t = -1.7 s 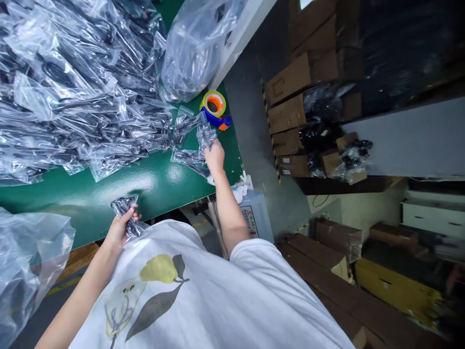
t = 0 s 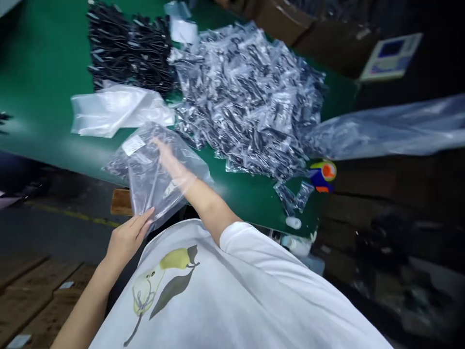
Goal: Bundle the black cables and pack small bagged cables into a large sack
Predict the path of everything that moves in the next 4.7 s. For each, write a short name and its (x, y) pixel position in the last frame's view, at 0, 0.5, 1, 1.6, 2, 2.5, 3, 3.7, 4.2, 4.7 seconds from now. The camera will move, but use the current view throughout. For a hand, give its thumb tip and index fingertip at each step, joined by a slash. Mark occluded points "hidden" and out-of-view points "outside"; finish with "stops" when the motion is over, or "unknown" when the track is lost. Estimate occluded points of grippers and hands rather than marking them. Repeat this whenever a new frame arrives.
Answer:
large clear plastic sack with white label: (154, 170) (184, 177) stops
small bagged black cable: (288, 195) (288, 195) (293, 192) (269, 189) (258, 189) (261, 192) (260, 197) (267, 197) (277, 202) (266, 195)
small bagged black cable: (285, 203) (285, 203) (275, 202) (272, 207) (275, 204) (270, 206) (269, 201) (262, 200) (272, 204) (261, 198)
small bagged black cable: (303, 196) (303, 196) (303, 196) (303, 196) (303, 196) (303, 196) (303, 196) (305, 191) (269, 201) (258, 195)
left hand: (149, 223)/(153, 211) (256, 207)/(259, 202) (287, 195)/(292, 190) (274, 191)/(270, 192) (261, 197)/(262, 191) (264, 201)/(265, 195) (260, 197)/(266, 200) (279, 202)/(268, 201) (284, 198)/(280, 198) (278, 198)/(272, 192)

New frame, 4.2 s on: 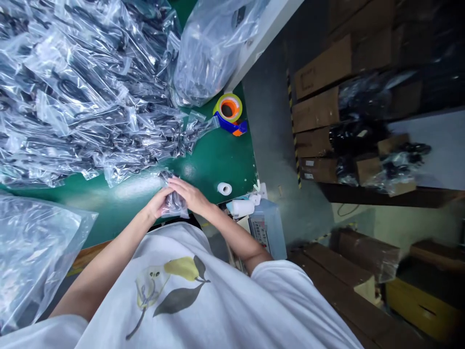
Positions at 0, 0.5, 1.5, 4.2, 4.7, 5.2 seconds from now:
large clear plastic sack with white label: (38, 252) (38, 252) (38, 252) (69, 260) (85, 248) (85, 248)
small bagged black cable: (171, 196) (156, 196) (143, 208) hidden hidden hidden
small bagged black cable: (174, 198) (158, 198) (145, 209) hidden hidden hidden
small bagged black cable: (173, 194) (157, 196) (149, 204) hidden hidden hidden
left hand: (177, 187)/(177, 187) (165, 194)/(164, 187) (153, 203)/(153, 196) outside outside (53, 184)/(51, 182)
right hand: (183, 189)/(171, 188) (204, 135)/(197, 136) (202, 133)/(197, 131) (69, 341)/(89, 319) (93, 132)/(91, 127) (84, 139)/(85, 131)

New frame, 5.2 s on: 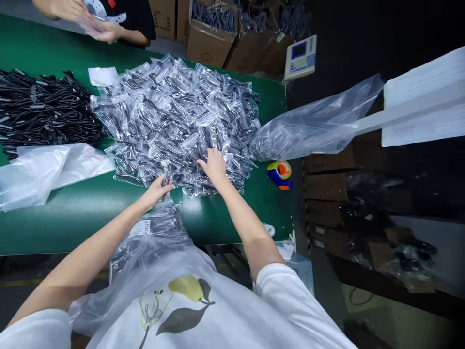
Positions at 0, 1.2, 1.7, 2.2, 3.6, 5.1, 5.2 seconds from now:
bunch of small bagged black cables: hidden (206, 144) (186, 160) (160, 178) (96, 279) hidden hidden
small bagged black cable: hidden (219, 142) (218, 133) (211, 159) (102, 279) hidden hidden
left hand: (178, 186)/(172, 184) (206, 149)/(209, 151) (193, 162)/(194, 161) (163, 174)/(167, 169) (92, 263)/(110, 239) outside outside
right hand: (200, 162)/(200, 157) (215, 144)/(219, 143) (219, 134)/(214, 131) (209, 158)/(202, 155) (111, 276)/(93, 281) unknown

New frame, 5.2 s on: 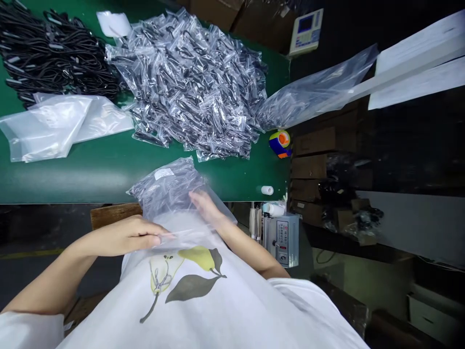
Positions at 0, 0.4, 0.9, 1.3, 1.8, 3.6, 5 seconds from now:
bunch of small bagged black cables: hidden (224, 108) (216, 111) (210, 80) (203, 50) (178, 219) hidden
left hand: (159, 242)/(172, 244) (189, 127)/(194, 119) (187, 129)/(189, 131) (184, 135)/(192, 137) (177, 144)/(183, 146) (162, 227)/(169, 222) (147, 146)/(152, 148)
right hand: (186, 193)/(184, 189) (226, 119)/(221, 123) (216, 123)/(217, 117) (213, 97)/(213, 86) (200, 67)/(201, 67) (172, 212)/(171, 209) (201, 205)/(198, 207)

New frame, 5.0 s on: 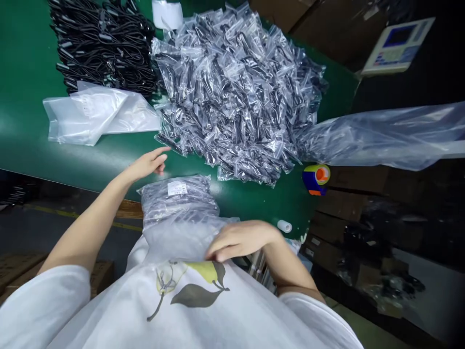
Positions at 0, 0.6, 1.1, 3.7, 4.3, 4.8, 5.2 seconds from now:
bunch of small bagged black cables: (169, 134) (163, 125) (171, 120) hidden hidden hidden hidden
small bagged black cable: hidden hidden hidden hidden hidden (247, 170) (230, 180)
left hand: (168, 157)/(172, 157) (168, 139)/(159, 127) (177, 128)/(172, 126) (174, 263)/(185, 254) (200, 165)/(205, 158) (188, 153)/(186, 148) (174, 154)/(172, 146)
right hand: (207, 243)/(204, 241) (201, 165)/(203, 157) (215, 163)/(215, 158) unknown

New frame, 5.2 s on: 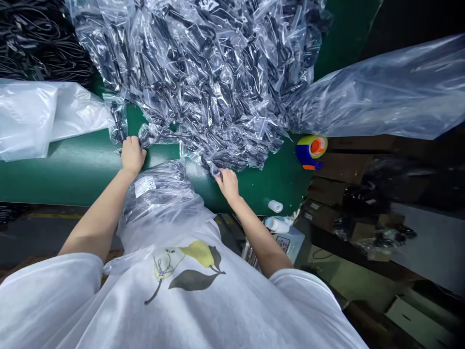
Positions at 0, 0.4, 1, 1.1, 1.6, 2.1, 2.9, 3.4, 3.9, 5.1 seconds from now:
large clear plastic sack with white label: (161, 208) (161, 208) (161, 208) (161, 208) (161, 208) (156, 207) (143, 215) (153, 206) (143, 202) (154, 194)
bunch of small bagged black cables: (142, 139) (136, 156) (118, 171) (122, 178) (153, 220) outside hidden hidden hidden hidden
small bagged black cable: (212, 169) (212, 173) (230, 169) (232, 175) (171, 191) (193, 305) hidden hidden hidden hidden
left hand: (142, 151)/(139, 142) (133, 167)/(129, 158) (137, 176)/(136, 159) (140, 178)/(139, 160) unknown
right hand: (215, 175)/(215, 170) (220, 176)/(217, 170) (230, 177)/(232, 173) (229, 175)/(230, 173) (141, 199)/(152, 180) (162, 315)/(166, 283) (129, 217)/(120, 204) (180, 268)/(195, 247) (183, 243)/(183, 227) (171, 241)/(161, 208)

